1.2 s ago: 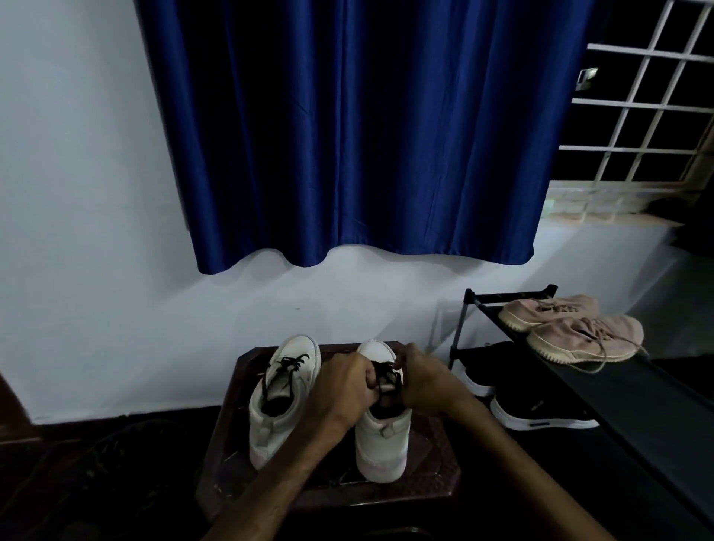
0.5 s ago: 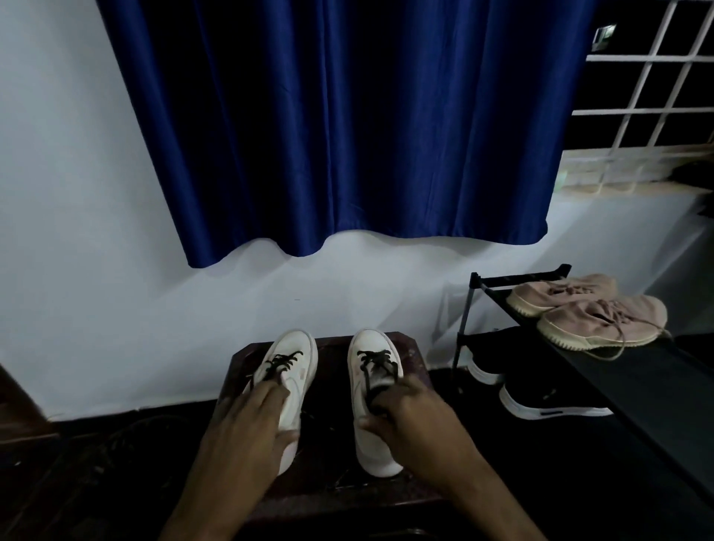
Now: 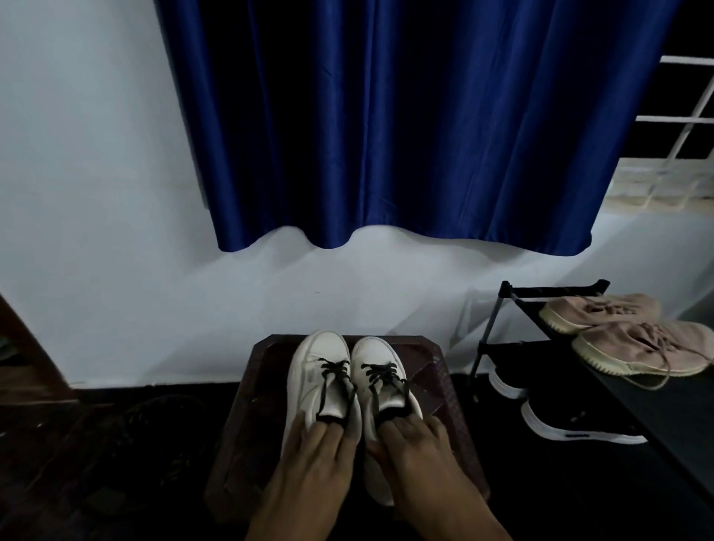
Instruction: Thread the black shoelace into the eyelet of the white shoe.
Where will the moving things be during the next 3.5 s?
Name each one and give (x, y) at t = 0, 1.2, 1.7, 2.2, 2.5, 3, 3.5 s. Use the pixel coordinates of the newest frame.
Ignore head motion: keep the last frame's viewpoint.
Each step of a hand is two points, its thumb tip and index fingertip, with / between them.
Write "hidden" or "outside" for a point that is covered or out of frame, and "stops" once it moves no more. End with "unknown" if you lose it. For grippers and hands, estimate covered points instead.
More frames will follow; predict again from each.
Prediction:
white sneaker with black laces: (321, 404) (619, 324) (710, 367) outside outside outside outside
white sneaker with black laces: (386, 411) (711, 371) outside outside outside outside outside
left hand: (334, 456)/(346, 420) (576, 353)/(592, 346) (658, 386)/(663, 376) (668, 383)/(697, 381) (675, 393)/(709, 396) (694, 408)/outside (713, 387)/(709, 320)
right hand: (367, 445)/(381, 448) (611, 409)/(628, 389) (676, 434)/(697, 423) outside outside outside outside

